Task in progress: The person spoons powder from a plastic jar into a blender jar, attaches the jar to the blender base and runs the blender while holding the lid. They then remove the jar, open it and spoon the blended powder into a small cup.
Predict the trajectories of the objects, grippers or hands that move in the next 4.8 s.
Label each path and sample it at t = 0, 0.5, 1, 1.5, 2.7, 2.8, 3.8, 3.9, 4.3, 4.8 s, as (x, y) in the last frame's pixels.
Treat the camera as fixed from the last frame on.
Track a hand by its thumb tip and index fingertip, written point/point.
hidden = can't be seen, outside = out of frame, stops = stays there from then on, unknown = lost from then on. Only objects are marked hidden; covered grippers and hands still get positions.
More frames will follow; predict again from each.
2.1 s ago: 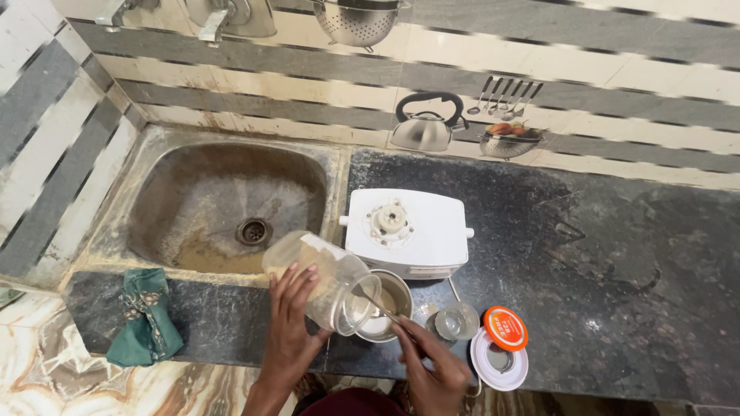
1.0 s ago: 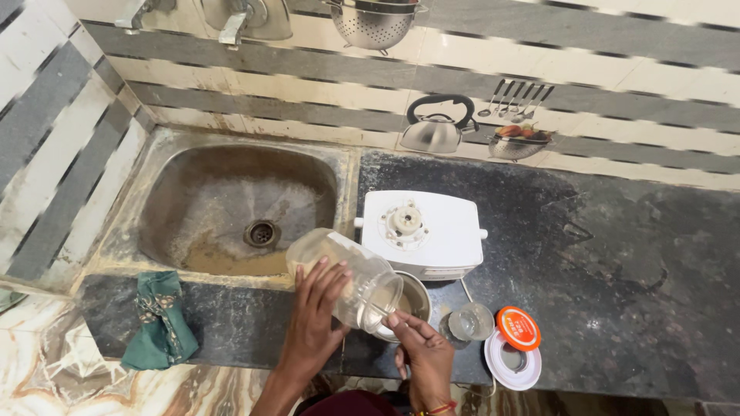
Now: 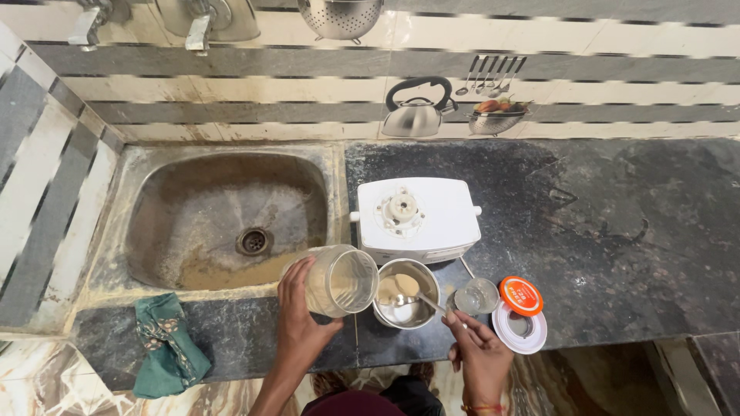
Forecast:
clear plastic powder jar: (330, 281) (328, 285) (348, 281) (414, 262) (510, 244) (508, 241) (501, 243) (503, 242) (510, 245) (510, 245)
metal spoon: (430, 303) (432, 299) (464, 294) (442, 325) (453, 326) stops
orange screw lid: (520, 296) (520, 296) (520, 296) (520, 296) (558, 260) (560, 247) (520, 226) (521, 225) (528, 233) (528, 233)
left hand: (343, 320)/(313, 261) (339, 322)/(297, 268) (365, 317)/(311, 269) (429, 310)/(380, 241) (505, 271)/(493, 214) (504, 270)/(491, 214) (504, 262)/(490, 216) (507, 252)/(499, 216) (475, 277)/(487, 263) (353, 330)/(359, 334)
right hand: (453, 318)/(455, 313) (436, 311)/(439, 300) (483, 326)/(483, 321) (453, 347)/(448, 347) (552, 261)/(565, 245) (551, 254)/(570, 230) (503, 230)/(520, 202) (501, 226)/(522, 201) (542, 266)/(567, 245) (503, 336)/(521, 312)

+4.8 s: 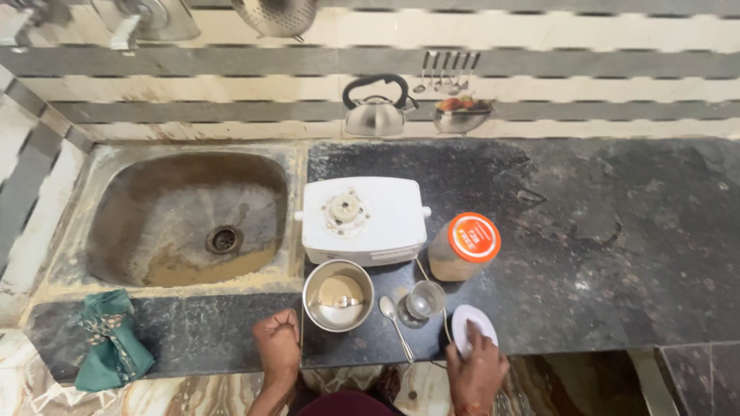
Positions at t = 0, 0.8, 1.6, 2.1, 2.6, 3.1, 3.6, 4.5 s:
white blender jar lid: (473, 333) (344, 296) (343, 297) (343, 295) (347, 289) (362, 212) (345, 178) (345, 174)
steel blender jar: (338, 296) (338, 296) (339, 297) (340, 298) (336, 303) (341, 230) (335, 195) (339, 192)
left hand: (289, 333)/(293, 337) (322, 269)/(316, 269) (327, 261)/(320, 268) (322, 264)/(319, 266) (313, 286)/(320, 269) (325, 230)/(325, 184) (314, 202)/(307, 172) (324, 193)/(316, 165)
right hand: (450, 346)/(470, 321) (363, 279)/(373, 269) (346, 262)/(366, 271) (342, 273)/(365, 257) (332, 331)/(353, 263) (339, 265)/(367, 185) (349, 224)/(335, 150) (334, 215)/(345, 148)

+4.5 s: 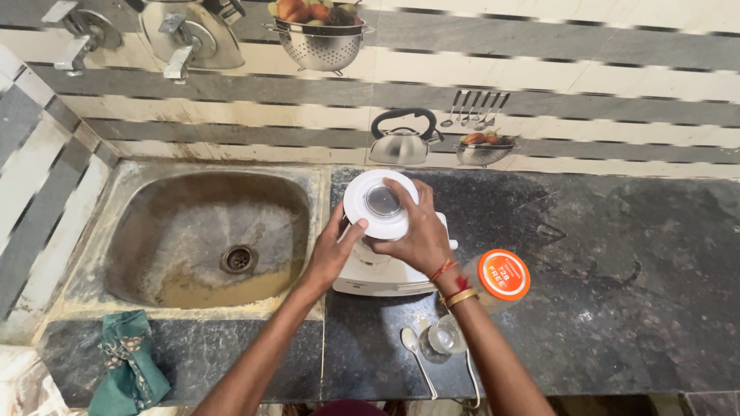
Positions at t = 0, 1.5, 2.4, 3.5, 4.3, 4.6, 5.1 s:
steel blender jar: (377, 223) (380, 239) stops
left hand: (364, 224)/(353, 195) (416, 193)/(407, 176) (416, 193)/(409, 175) (411, 193)/(403, 178) stops
right hand: (373, 246)/(387, 181) (394, 323)/(410, 293) (396, 323)/(416, 269) (391, 328)/(413, 274) (390, 330)/(413, 276) (389, 327)/(413, 274) (388, 333)/(414, 281)

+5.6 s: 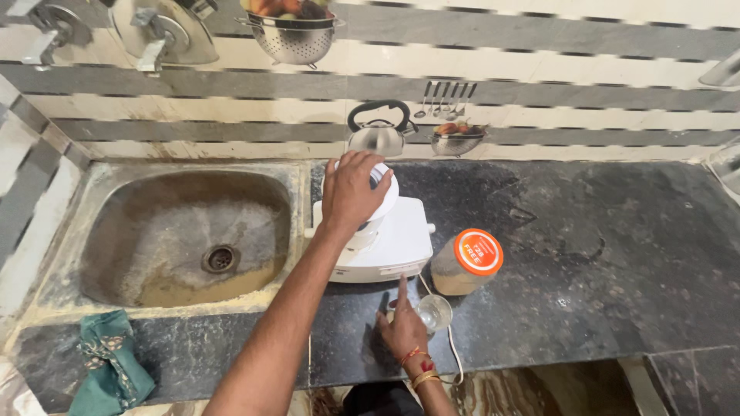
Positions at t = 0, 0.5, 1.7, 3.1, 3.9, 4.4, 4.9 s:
right hand: (379, 317)/(409, 275) (382, 308)/(410, 267) (367, 311)/(393, 258) (363, 310)/(393, 262) (366, 311)/(392, 259) (368, 311)/(394, 260) (368, 318)/(393, 267)

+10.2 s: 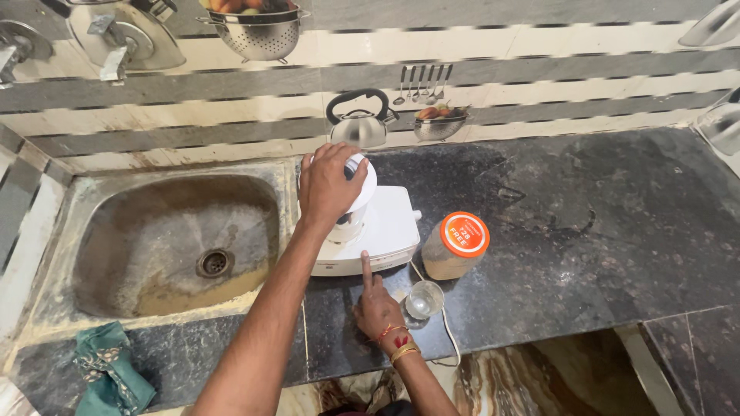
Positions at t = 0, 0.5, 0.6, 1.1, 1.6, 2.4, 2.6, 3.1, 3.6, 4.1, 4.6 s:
right hand: (357, 311)/(370, 253) (357, 311)/(370, 251) (357, 311)/(370, 253) (372, 306)/(384, 261) (361, 296)/(369, 278) (365, 308)/(375, 256) (367, 309)/(376, 256) (371, 310)/(376, 256) (368, 312)/(376, 256) (372, 305)/(400, 264) (370, 298)/(403, 259)

